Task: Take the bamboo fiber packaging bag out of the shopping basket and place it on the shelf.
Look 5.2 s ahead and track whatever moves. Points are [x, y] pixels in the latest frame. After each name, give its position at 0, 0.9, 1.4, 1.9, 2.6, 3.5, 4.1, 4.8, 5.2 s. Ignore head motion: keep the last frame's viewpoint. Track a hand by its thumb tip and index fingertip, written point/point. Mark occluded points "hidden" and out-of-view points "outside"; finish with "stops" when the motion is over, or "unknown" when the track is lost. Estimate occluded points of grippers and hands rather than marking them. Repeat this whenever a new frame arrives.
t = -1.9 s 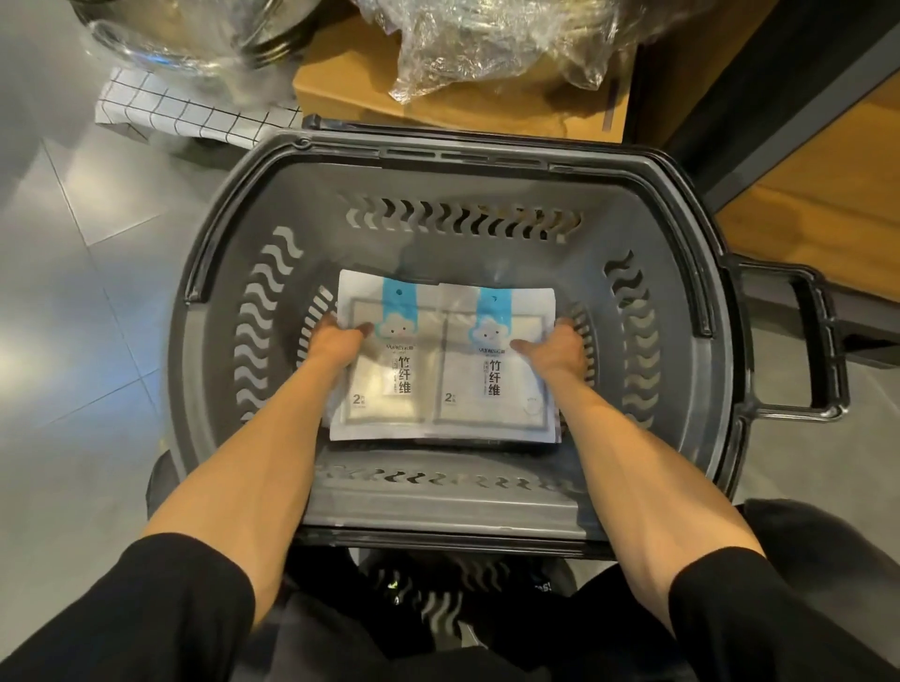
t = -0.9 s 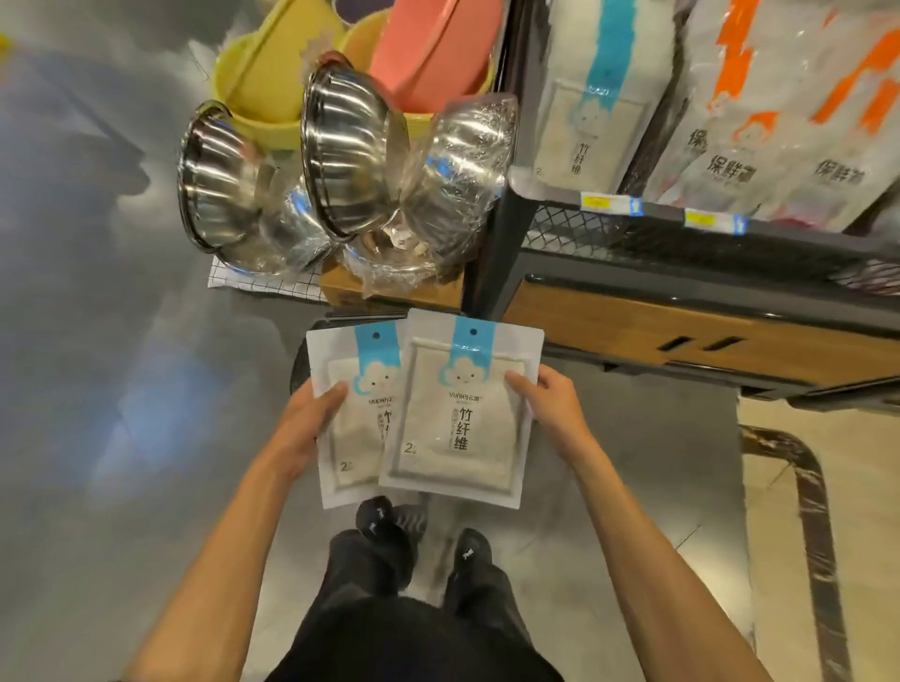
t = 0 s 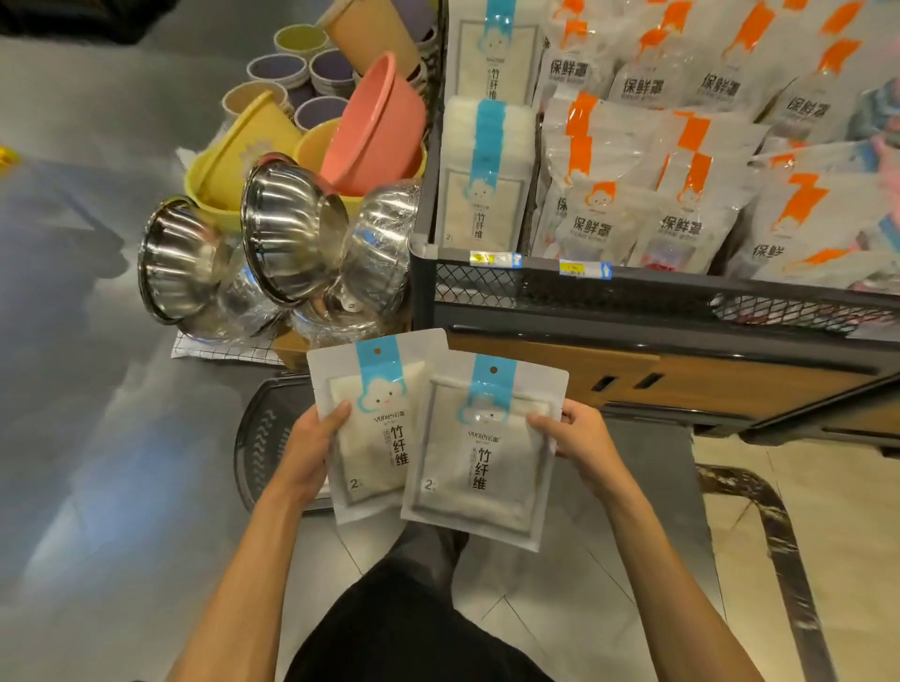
white bamboo fiber bag with blue stripe: [485, 449] [494, 202] [484, 173] [480, 192] [479, 200] [480, 204] [483, 196] hidden hidden
white bamboo fiber bag with blue stripe: [374, 423] [359, 276] [373, 240] [393, 239] [394, 237] [402, 233] [411, 232] [458, 172] [481, 157]
left hand: [348, 406]/[356, 398] [322, 250]/[327, 244] [337, 212]/[340, 208] [358, 211]/[361, 206] [360, 211]/[362, 204] [367, 205]/[370, 197] [379, 196]/[383, 193] [442, 135]/[441, 152] [454, 120]/[457, 123]
right hand: [529, 414]/[526, 403] [525, 164]/[529, 171] [507, 157]/[516, 153] [500, 178]/[509, 183] [499, 186]/[507, 190] [506, 182]/[509, 184] [501, 162]/[512, 155] [491, 152]/[498, 145] [507, 122]/[511, 109]

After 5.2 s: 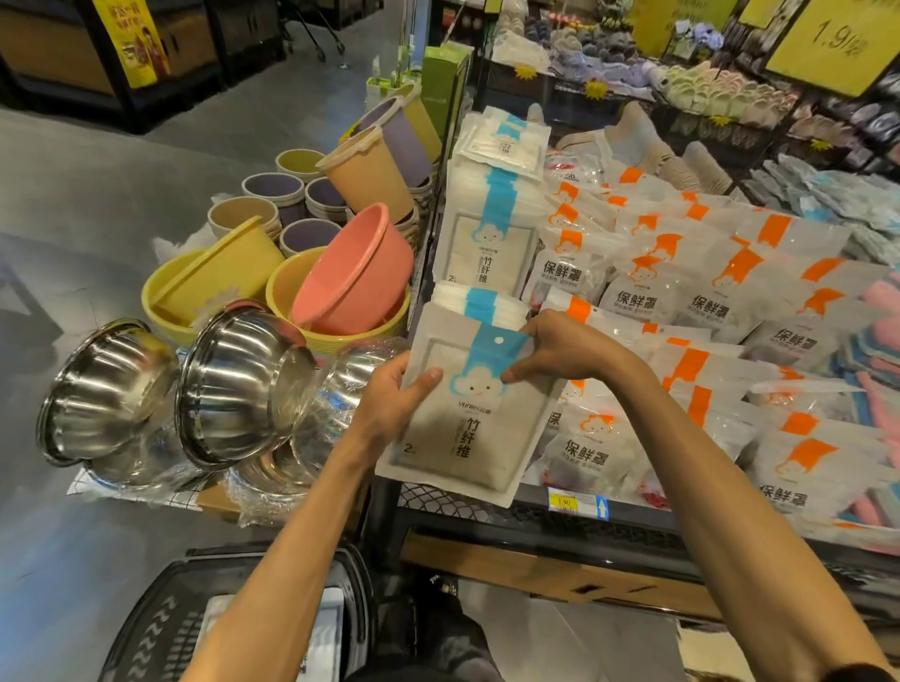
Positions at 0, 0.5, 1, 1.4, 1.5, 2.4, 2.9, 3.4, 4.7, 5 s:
white bamboo fiber bag with blue stripe: [468, 405] [484, 366] [463, 393] [454, 408] stops
left hand: [440, 368]/[444, 363] [422, 427]/[392, 389] [402, 430]/[384, 400] [402, 429]/[385, 402] [402, 430]/[385, 404] [402, 431]/[383, 406] [405, 424]/[387, 405] [388, 382]/[378, 354] [161, 586]/[156, 531] [77, 612]/[76, 557]
right hand: [503, 377]/[509, 365] [501, 346]/[510, 332] [480, 375]/[499, 377] [473, 385]/[486, 387] [473, 387]/[486, 389] [475, 383]/[488, 385] [473, 379]/[484, 363] [464, 384]/[475, 354] [325, 586]/[349, 519] [232, 607]/[267, 537]

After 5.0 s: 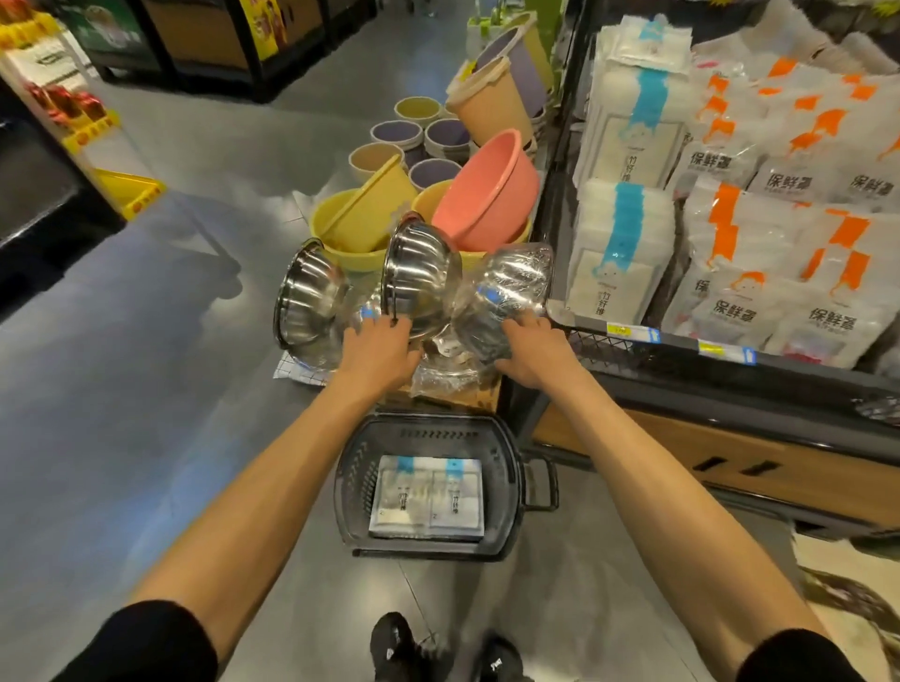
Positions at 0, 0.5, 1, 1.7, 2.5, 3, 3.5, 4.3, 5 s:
white bamboo fiber bag with blue stripe: [457, 496] [457, 496] [457, 496] [457, 496] [441, 494] [446, 498] [559, 501] [653, 466] [640, 325]
white bamboo fiber bag with blue stripe: [402, 495] [402, 495] [402, 495] [403, 495] [395, 490] [368, 500] [457, 492] [563, 439] [535, 342]
left hand: [414, 349]/[402, 325] [375, 428]/[368, 419] [394, 469]/[389, 458] [397, 485]/[380, 475] [389, 475]/[382, 472] [357, 480]/[367, 476] [441, 461]/[450, 456] [546, 407]/[551, 403] [508, 325]/[513, 321]
right hand: [496, 360]/[508, 327] [453, 431]/[466, 410] [464, 479]/[473, 465] [459, 489]/[480, 482] [455, 479]/[460, 480] [475, 465]/[469, 472] [605, 465]/[596, 463] [707, 435]/[700, 429] [675, 292]/[675, 293]

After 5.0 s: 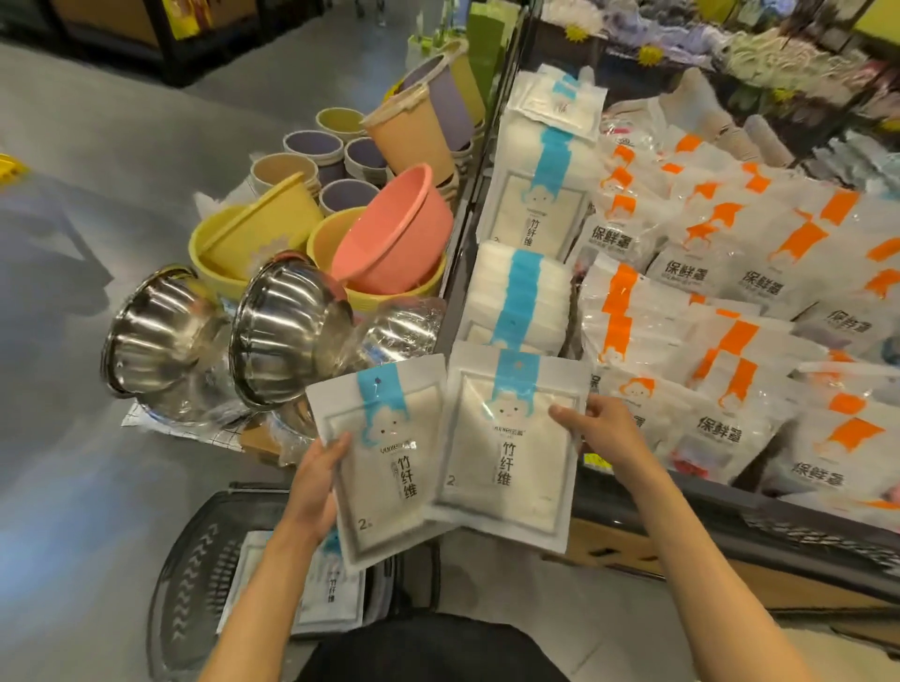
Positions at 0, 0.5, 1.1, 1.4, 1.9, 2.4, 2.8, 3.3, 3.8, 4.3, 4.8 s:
white bamboo fiber bag with blue stripe: [509, 446] [550, 336] [510, 357] [509, 357] [505, 361] [504, 353] [506, 359] [532, 358] [532, 358] [532, 358] hidden
white bamboo fiber bag with blue stripe: [382, 460] [383, 438] [406, 389] [398, 391] [406, 388] [408, 394] [416, 401] [453, 393] [515, 369] [533, 315] [506, 355]
left hand: [350, 435]/[361, 426] [341, 415]/[346, 405] [359, 371]/[364, 360] [352, 374]/[356, 363] [361, 372]/[364, 362] [361, 376]/[364, 367] [368, 383]/[376, 375] [418, 364]/[424, 356] [499, 341]/[508, 342] [450, 348]/[445, 343] [447, 376]/[430, 347]
right hand: [552, 408]/[553, 407] [573, 327]/[580, 332] [522, 357]/[528, 368] [525, 359]/[532, 373] [533, 359]/[541, 353] [533, 344]/[536, 345] [528, 348]/[539, 347] [512, 337]/[509, 301] [539, 347]/[555, 330] [540, 302]/[559, 294] [515, 341]/[537, 338]

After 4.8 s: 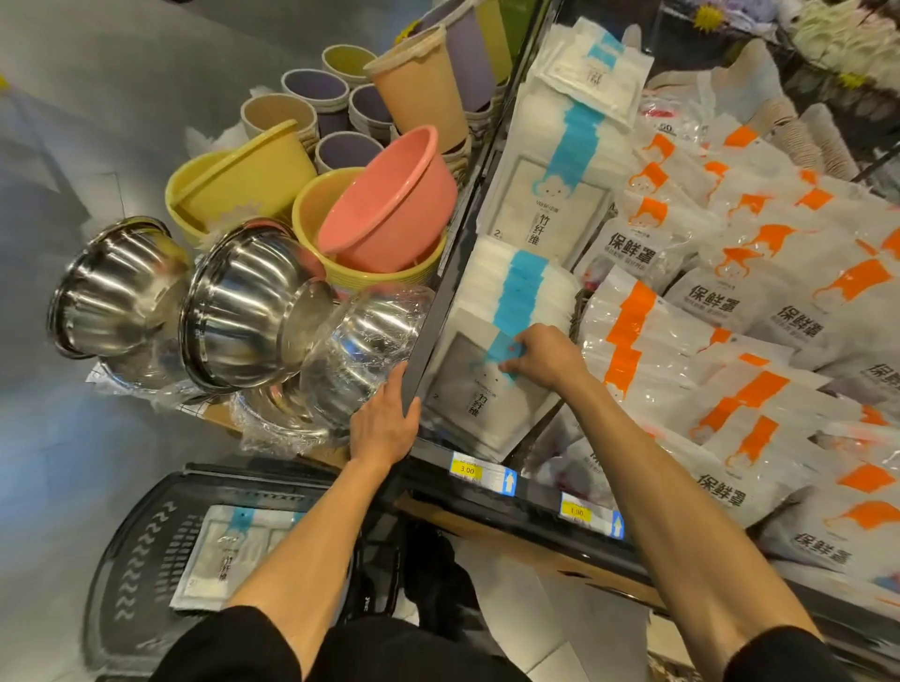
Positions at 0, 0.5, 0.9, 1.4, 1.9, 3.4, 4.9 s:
white bamboo fiber bag with blue stripe: [487, 382] [477, 401] [477, 399] [476, 392] [480, 382] [483, 368] [481, 382]
left hand: [417, 397]/[402, 360] [416, 396]/[401, 361] [421, 385]/[406, 367] [492, 365]/[447, 406] [481, 371]/[454, 408] [480, 364]/[460, 389] [411, 371]/[404, 332]
right hand: [499, 367]/[525, 365] [489, 374]/[506, 377] [491, 369]/[502, 365] [503, 354]/[510, 354] [506, 355]/[521, 301] [496, 350]/[530, 285] [497, 407]/[519, 360]

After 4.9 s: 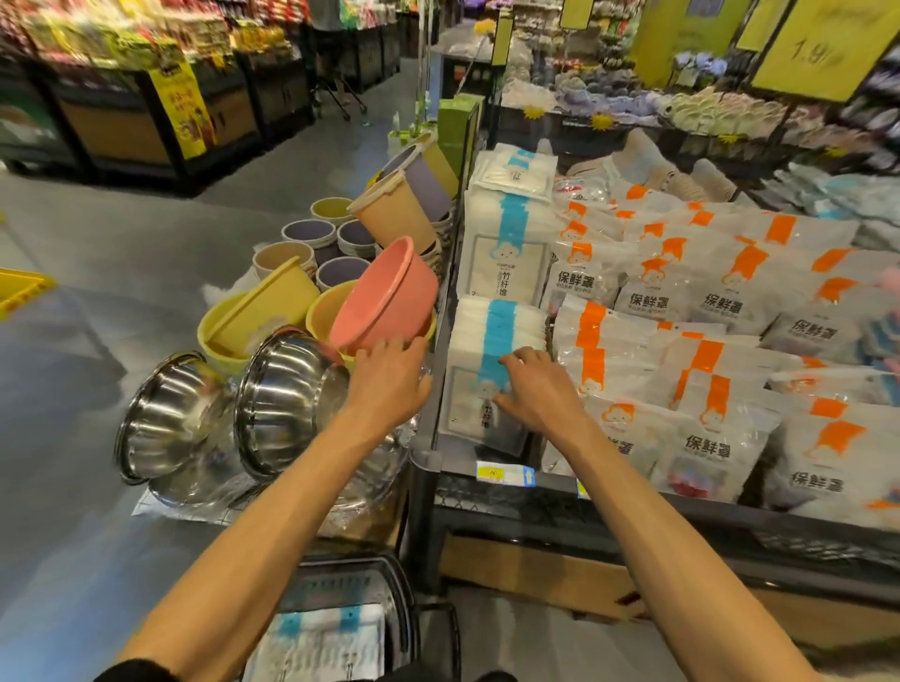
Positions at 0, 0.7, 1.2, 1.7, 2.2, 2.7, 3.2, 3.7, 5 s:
white bamboo fiber bag with blue stripe: [350, 647] [350, 647] [350, 647] [350, 647] [350, 647] [350, 647] [346, 665] [320, 669] outside
white bamboo fiber bag with blue stripe: [283, 651] [283, 651] [283, 651] [283, 651] [283, 651] [283, 651] [281, 673] [259, 681] outside
left hand: [426, 376]/[417, 352] [300, 527]/[294, 471] [207, 588]/[202, 540] [184, 600]/[184, 567] [264, 617]/[262, 591] [278, 649]/[264, 627] [273, 655]/[248, 645] [260, 655]/[254, 651] outside
right hand: [496, 395]/[504, 359] [438, 534]/[451, 470] [333, 591]/[354, 523] [274, 598]/[298, 548] [327, 623]/[338, 587] [357, 642]/[370, 618] [347, 658]/[384, 630] [339, 639]/[346, 640] outside

